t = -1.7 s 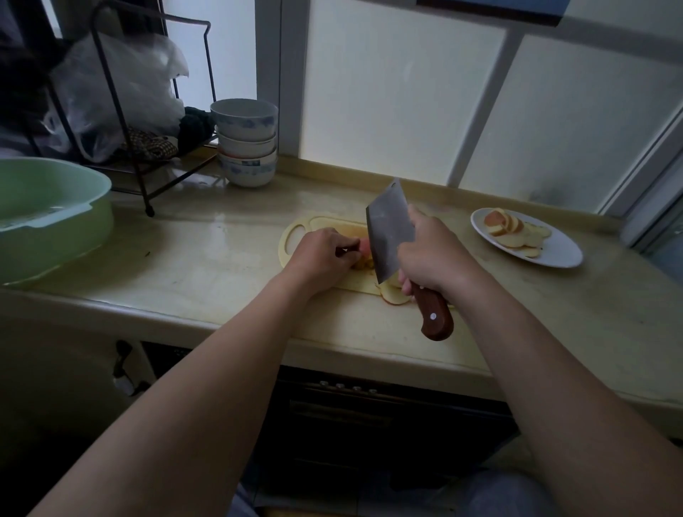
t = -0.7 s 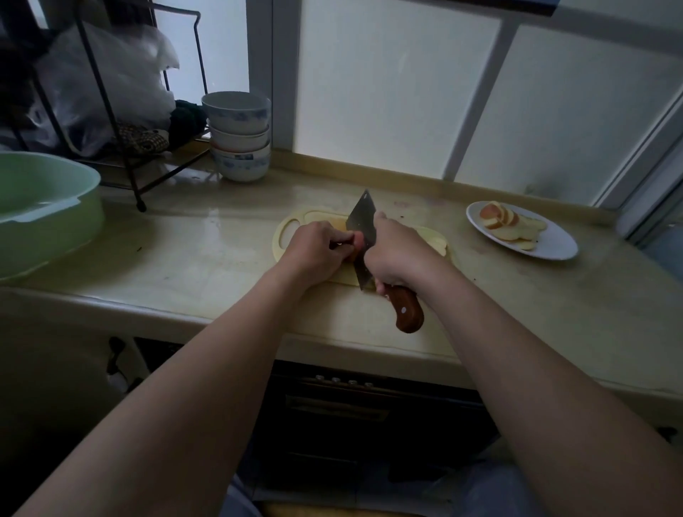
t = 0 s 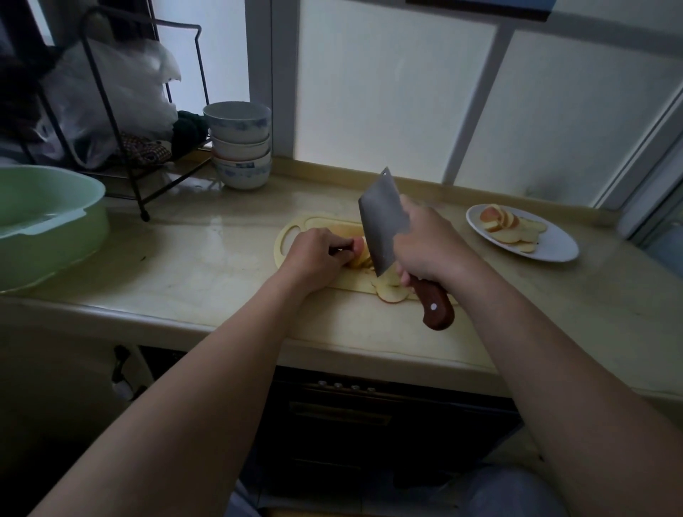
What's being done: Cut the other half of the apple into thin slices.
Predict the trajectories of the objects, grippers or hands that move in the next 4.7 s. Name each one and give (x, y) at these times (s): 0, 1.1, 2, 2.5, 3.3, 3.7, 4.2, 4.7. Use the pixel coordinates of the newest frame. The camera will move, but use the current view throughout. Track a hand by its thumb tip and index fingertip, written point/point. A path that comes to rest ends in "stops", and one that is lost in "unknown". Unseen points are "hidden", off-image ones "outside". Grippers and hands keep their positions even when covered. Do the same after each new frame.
cleaver with brown wooden handle: (390, 236) (389, 244) (394, 253) (372, 256) (383, 240) (390, 255) (384, 251) (365, 245)
right hand: (409, 244)/(403, 184) (408, 253)/(404, 194) (417, 258)/(399, 212) (388, 260)/(372, 227) (401, 248)/(396, 190) (405, 263)/(397, 206) (403, 255)/(394, 204) (374, 247)/(370, 215)

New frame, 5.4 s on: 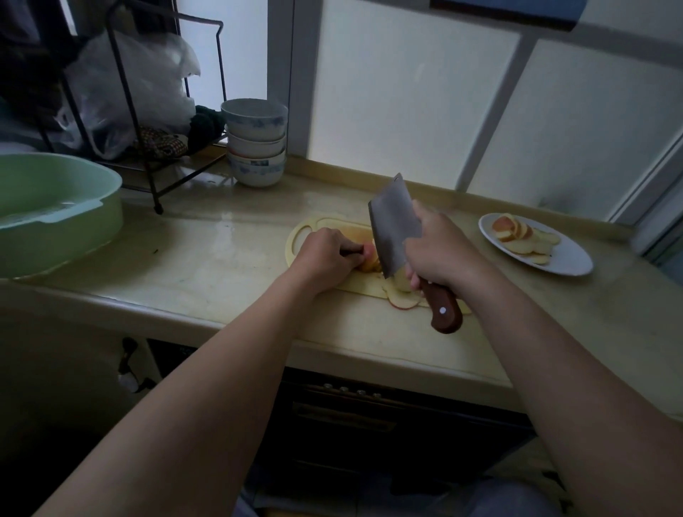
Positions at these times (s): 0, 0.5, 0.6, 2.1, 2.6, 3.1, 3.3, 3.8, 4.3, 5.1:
cleaver with brown wooden handle: (400, 239) (396, 240) (397, 243) (405, 254) (381, 248) (395, 254) (391, 230) (399, 236) (405, 246) (384, 253)
right hand: (417, 250)/(414, 192) (414, 250)/(413, 193) (414, 251)/(413, 195) (425, 259)/(411, 211) (395, 255)/(383, 208) (414, 254)/(387, 230) (406, 240)/(403, 183) (415, 245)/(415, 196) (422, 254)/(411, 208) (400, 256)/(388, 215)

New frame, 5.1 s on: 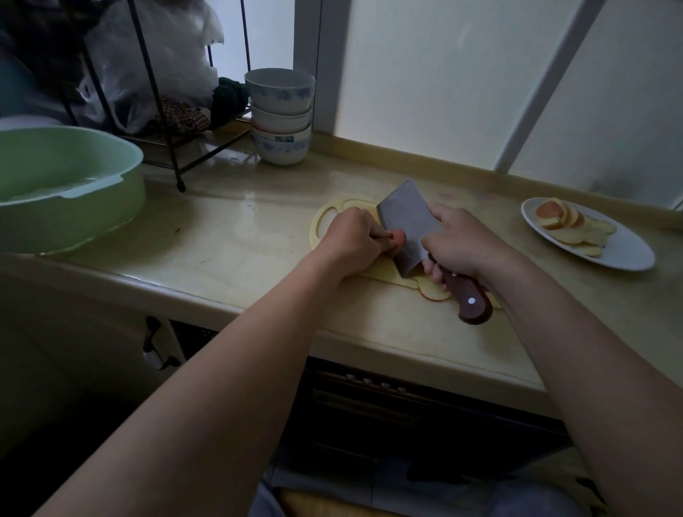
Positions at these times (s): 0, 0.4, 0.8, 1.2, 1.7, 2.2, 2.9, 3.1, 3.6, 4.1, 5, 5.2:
cleaver with brown wooden handle: (416, 239) (427, 238) (432, 218) (435, 227) (443, 245) (421, 245) (436, 223) (434, 227) (444, 246) (433, 241) (416, 242) (420, 250)
right hand: (434, 243)/(422, 197) (449, 239)/(426, 199) (446, 224)/(452, 172) (454, 237)/(451, 181) (465, 250)/(457, 191) (441, 250)/(426, 201) (450, 231)/(454, 178) (450, 236)/(449, 183) (470, 254)/(452, 204) (455, 247)/(439, 200) (437, 248)/(424, 201) (442, 255)/(430, 206)

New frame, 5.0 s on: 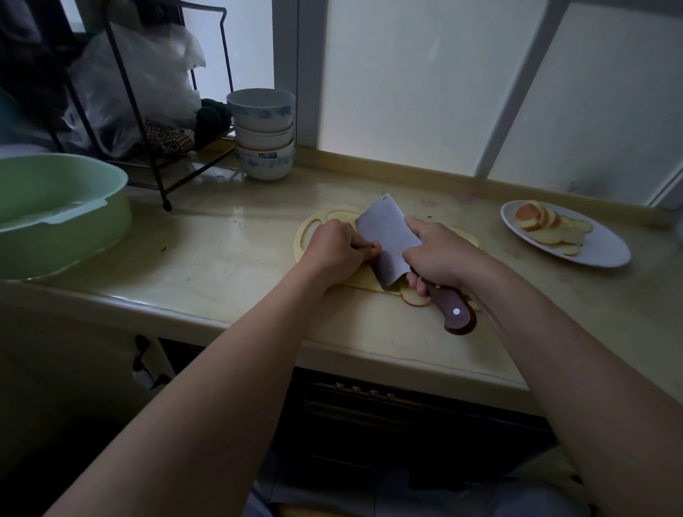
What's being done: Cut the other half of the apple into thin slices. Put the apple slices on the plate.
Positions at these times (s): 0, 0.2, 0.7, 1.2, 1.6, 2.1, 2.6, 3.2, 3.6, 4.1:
cleaver with brown wooden handle: (397, 249) (401, 257) (410, 262) (419, 253) (439, 244) (551, 273) (535, 284) (467, 283) (461, 281) (468, 271)
red apple half, cut into thin slices: (372, 252) (372, 252) (373, 250) (379, 245) (389, 249) (398, 250) (408, 253) (421, 249) (429, 247) (435, 236)
left hand: (377, 244)/(372, 248) (379, 244)/(373, 246) (381, 241)/(375, 247) (376, 234)/(377, 223) (375, 246)/(379, 239) (392, 241)/(379, 227) (426, 245)/(401, 220) (438, 251)/(422, 219) (445, 249)/(428, 220) (453, 239)/(436, 213)
right hand: (416, 255)/(403, 209) (421, 261)/(408, 214) (433, 263)/(408, 219) (442, 260)/(419, 215) (462, 253)/(449, 199) (570, 283)/(562, 236) (552, 293)/(547, 255) (483, 285)/(482, 244) (473, 283)/(468, 242) (481, 273)/(482, 233)

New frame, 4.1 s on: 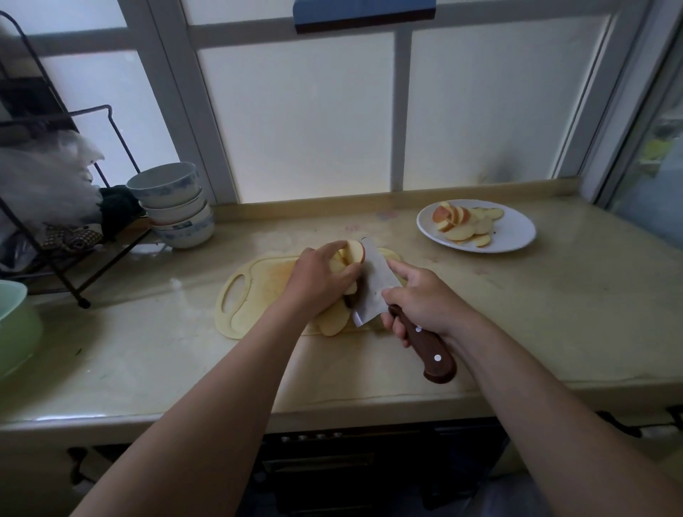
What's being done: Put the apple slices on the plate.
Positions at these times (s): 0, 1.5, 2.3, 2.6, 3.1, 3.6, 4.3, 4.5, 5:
cleaver with brown wooden handle: (379, 292) (396, 276) (453, 247) (498, 231) (526, 229) (537, 230) (541, 228) (542, 227) (548, 223)
red apple half, cut into thin slices: (344, 265) (367, 248) (424, 218) (473, 202) (492, 210) (482, 223) (477, 236) (476, 238) (470, 224)
left hand: (361, 264)/(346, 241) (379, 246)/(363, 229) (445, 222)/(425, 208) (488, 206)/(474, 197) (508, 203)/(492, 201) (496, 209)/(484, 198) (510, 208)/(507, 210) (504, 212)/(500, 221) (500, 200)/(498, 204)
right hand: (387, 292)/(385, 252) (404, 276)/(407, 239) (463, 249)/(461, 214) (510, 232)/(508, 201) (535, 229)/(540, 206) (551, 234)/(555, 202) (549, 235)/(549, 203) (557, 234)/(545, 200) (561, 231)/(564, 193)

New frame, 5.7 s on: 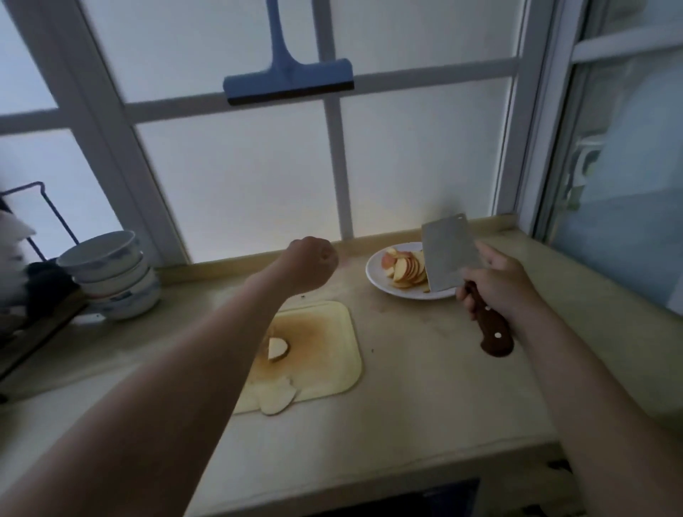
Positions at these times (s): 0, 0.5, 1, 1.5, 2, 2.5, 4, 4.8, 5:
cleaver with brown wooden handle: (456, 264) (354, 347) (333, 360) (310, 368) (287, 375) (339, 325) (454, 255) (438, 260) (398, 269)
loose thin apple slices: (276, 397) (276, 397) (274, 378) (277, 354) hidden hidden (391, 268) (391, 268) hidden
left hand: (328, 255)/(329, 272) (277, 355)/(269, 322) (277, 384)/(266, 349) (270, 345)/(271, 346) (286, 339)/(264, 323) (335, 294)/(315, 279) (391, 236)/(397, 241) (352, 243)/(357, 236) (300, 255)/(308, 249)
right hand: (466, 278)/(472, 235) (367, 354)/(358, 306) (349, 368)/(332, 324) (325, 376)/(315, 326) (291, 382)/(272, 346) (343, 334)/(353, 292) (462, 261)/(460, 233) (448, 266)/(448, 239) (411, 276)/(402, 248)

